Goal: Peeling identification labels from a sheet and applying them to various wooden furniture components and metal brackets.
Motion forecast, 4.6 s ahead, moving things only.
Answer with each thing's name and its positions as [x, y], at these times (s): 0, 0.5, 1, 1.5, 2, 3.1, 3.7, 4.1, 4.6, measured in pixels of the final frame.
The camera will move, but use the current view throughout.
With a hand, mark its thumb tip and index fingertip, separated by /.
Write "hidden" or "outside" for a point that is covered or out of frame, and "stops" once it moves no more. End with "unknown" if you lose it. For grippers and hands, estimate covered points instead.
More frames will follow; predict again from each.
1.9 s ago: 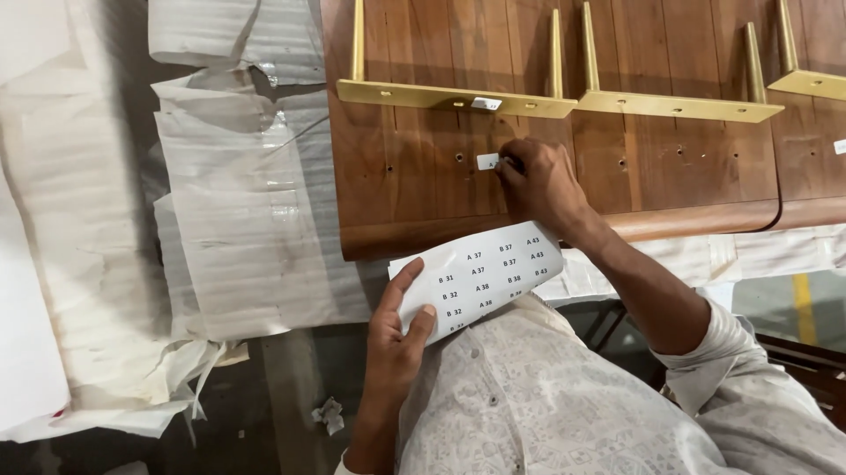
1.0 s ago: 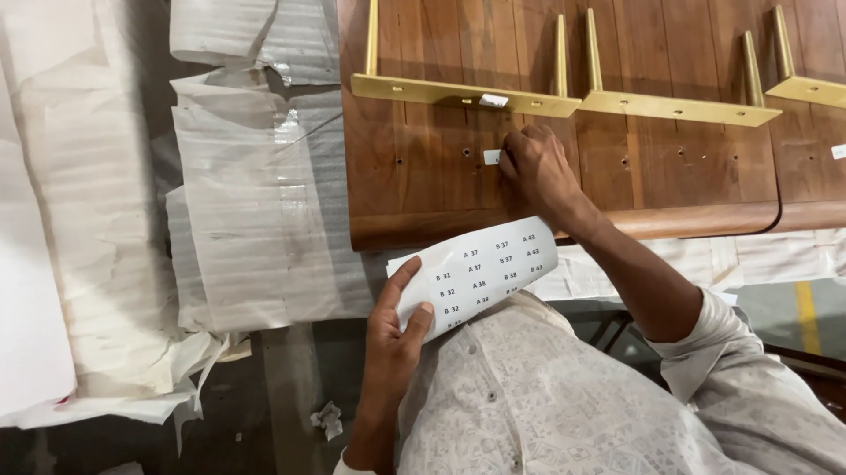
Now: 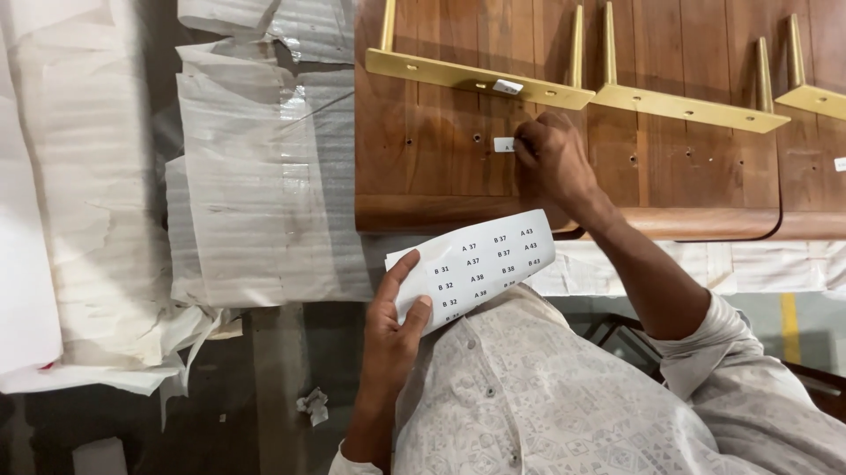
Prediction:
white printed label sheets: [473, 268] [470, 266] [500, 266] [524, 272] [530, 278] [506, 272] [522, 277] [485, 275] [345, 278]
small white label with A code: [505, 145] [505, 145] [503, 149] [502, 150] [581, 110] hidden hidden hidden hidden
left hand: [427, 298]/[418, 256] [428, 301]/[415, 259] [462, 307]/[443, 266] [490, 317]/[466, 277] [498, 321]/[475, 280] [470, 300]/[455, 258] [487, 282]/[483, 243] [442, 289]/[433, 248] [286, 298]/[293, 252]
right hand: [519, 139]/[521, 139] [505, 150]/[490, 141] [505, 148]/[488, 144] [491, 150]/[480, 140] [584, 101]/[584, 106] [633, 357]/[632, 350] [558, 410]/[556, 409] [669, 322]/[674, 312] [490, 82]/[499, 52]

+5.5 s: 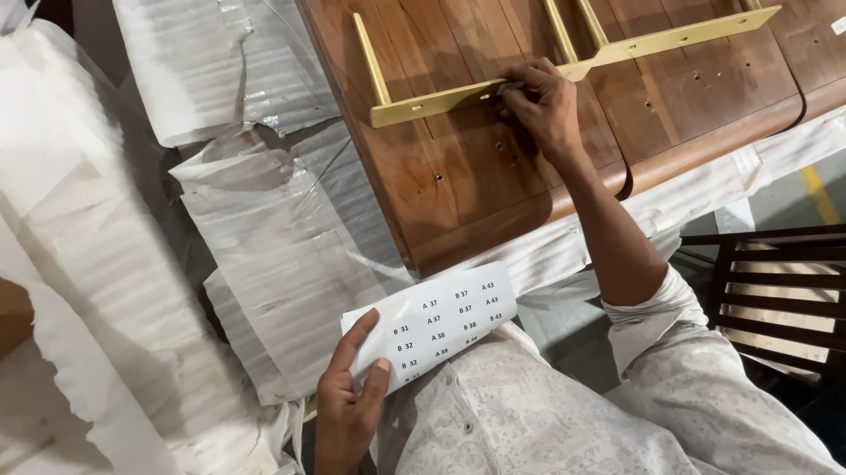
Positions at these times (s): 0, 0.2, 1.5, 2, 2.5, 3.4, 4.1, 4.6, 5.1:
white printed label sheets: [431, 325] [428, 323] [422, 330] [419, 329] [398, 334] [434, 325] [471, 227] stops
left hand: [384, 363]/[374, 317] [382, 361]/[373, 316] [376, 368]/[366, 322] [372, 368]/[362, 323] [353, 381]/[340, 337] [373, 351]/[371, 299] [478, 113]/[472, 66] [473, 95]/[486, 75] [470, 97]/[485, 75]
right hand: [508, 86]/[500, 74] [502, 86]/[500, 75] [503, 86]/[500, 72] [507, 85]/[497, 79] [522, 96]/[508, 68] [522, 88]/[516, 70] [528, 102]/[531, 78] [526, 106]/[527, 80] [522, 108]/[522, 82]

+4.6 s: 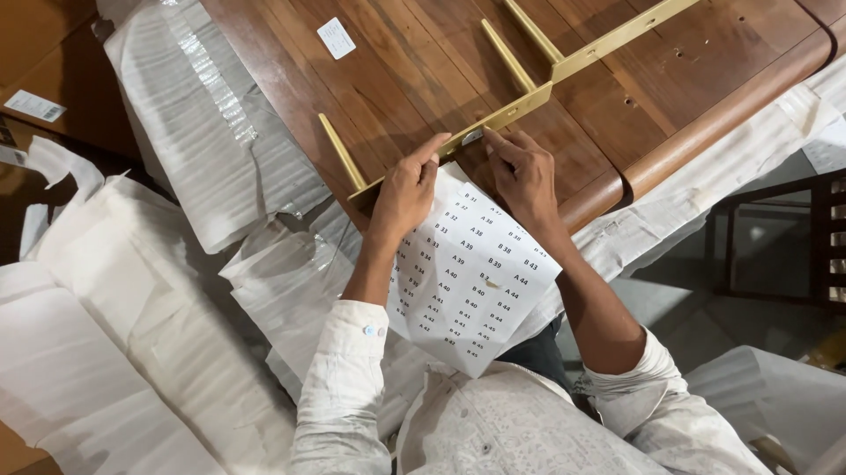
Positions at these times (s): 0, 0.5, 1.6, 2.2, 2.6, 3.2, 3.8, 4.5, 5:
left hand: [437, 157]/[446, 132] [435, 159]/[446, 133] [435, 160]/[444, 133] [438, 158]/[446, 136] [439, 155]/[447, 132] [442, 158]/[452, 134] [441, 157]/[448, 134] [436, 182]/[449, 143] [437, 190]/[452, 146]
right hand: [492, 151]/[485, 128] [489, 153]/[481, 130] [490, 148]/[484, 129] [480, 141]/[483, 126] [481, 199]/[481, 180] [676, 258]/[676, 246] [669, 327]/[684, 320] [477, 156]/[477, 132] [483, 152]/[481, 130]

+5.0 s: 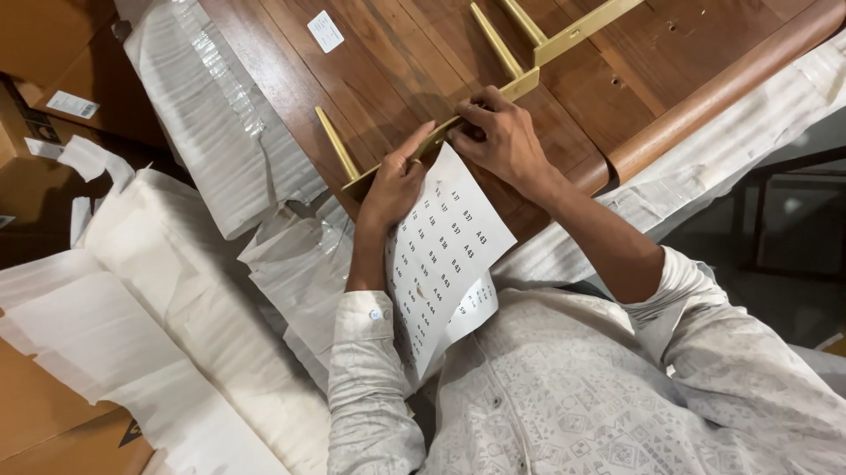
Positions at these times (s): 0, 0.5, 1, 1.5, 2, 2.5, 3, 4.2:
white printed label sheets: [443, 253] [447, 253] [454, 253] [448, 253] [454, 250] [432, 318] [416, 319] [449, 251]
left hand: [419, 168]/[433, 123] [419, 167]/[430, 124] [418, 170]/[430, 124] [420, 163]/[429, 120] [425, 158]/[426, 120] [349, 222]/[331, 181] [266, 281]/[240, 250] [458, 311]/[392, 277]
right hand: [461, 128]/[458, 106] [459, 131]/[456, 109] [456, 131]/[454, 111] [459, 134]/[452, 109] [466, 129]/[453, 109] [503, 131]/[494, 103] [543, 324]/[461, 235] [490, 215]/[483, 131]

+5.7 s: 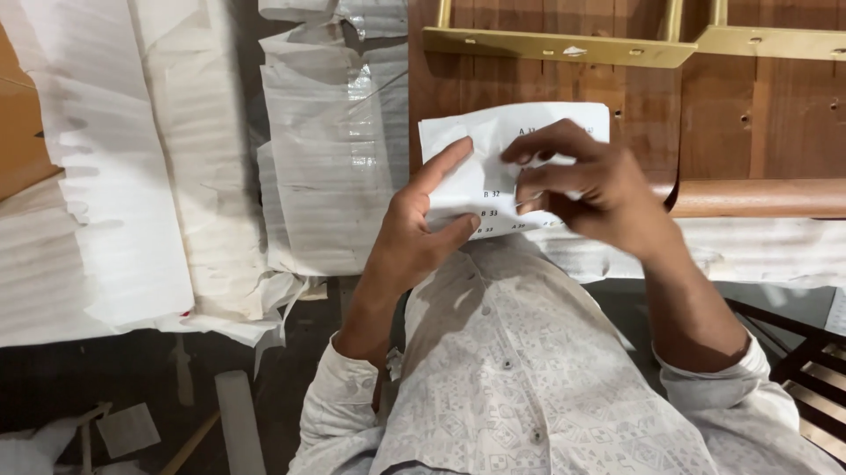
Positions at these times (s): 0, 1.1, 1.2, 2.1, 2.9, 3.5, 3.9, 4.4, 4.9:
white printed label sheets: [502, 166] [513, 163] [514, 155] [514, 150] [513, 151] [511, 154] [503, 160] stops
bunch of small white code labels: [526, 201] [522, 192] [501, 188] [493, 190] [533, 201] [503, 203] [484, 204] [497, 187] [506, 186]
left hand: [479, 220]/[467, 142] [445, 158]/[465, 142] [448, 159]/[468, 143] [441, 159]/[459, 141] [438, 155]/[445, 127] [441, 161]/[466, 148] [435, 160]/[458, 146] [471, 180]/[467, 144] [450, 169]/[453, 147]
right hand: [529, 192]/[515, 193] [519, 199]/[508, 172] [505, 205]/[492, 170] [497, 199]/[487, 180] [533, 200]/[525, 198] [486, 209]/[457, 177] [501, 202]/[499, 193] [513, 187]/[507, 177] [510, 187]/[506, 177]

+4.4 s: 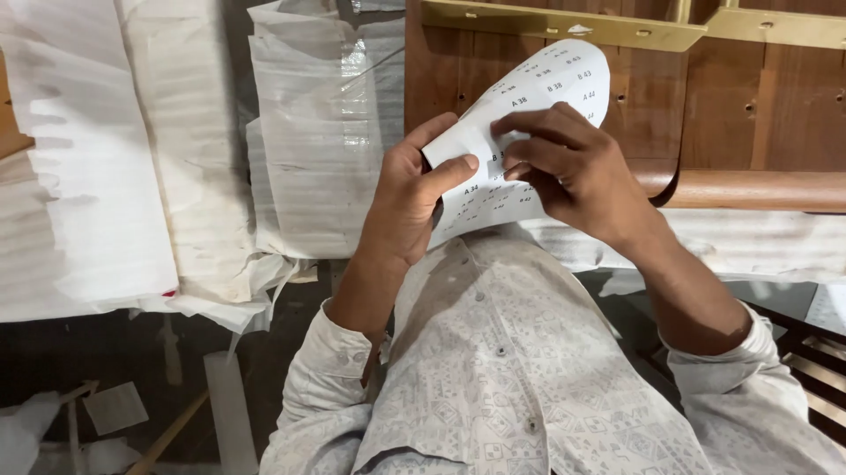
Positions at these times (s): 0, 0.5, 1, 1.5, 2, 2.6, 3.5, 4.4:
white printed label sheets: [509, 139] [508, 139] [541, 136] [594, 194] [701, 266] [731, 319] [624, 306] [647, 230]
bunch of small white code labels: [500, 169] [509, 168] [687, 211] [542, 370] hidden hidden hidden hidden
left hand: [473, 161]/[469, 123] [451, 148]/[454, 126] [464, 142]/[479, 125] [526, 156]/[551, 154] [632, 222]/[645, 224] [720, 272]/[727, 272] [565, 272]/[652, 231] [608, 285]/[610, 221]
right hand: [516, 169]/[510, 158] [512, 169]/[509, 159] [685, 215]/[689, 201] [550, 375]/[547, 367] [506, 393]/[507, 393] [514, 373]/[510, 370] [626, 343]/[628, 336] [693, 257]/[705, 218]

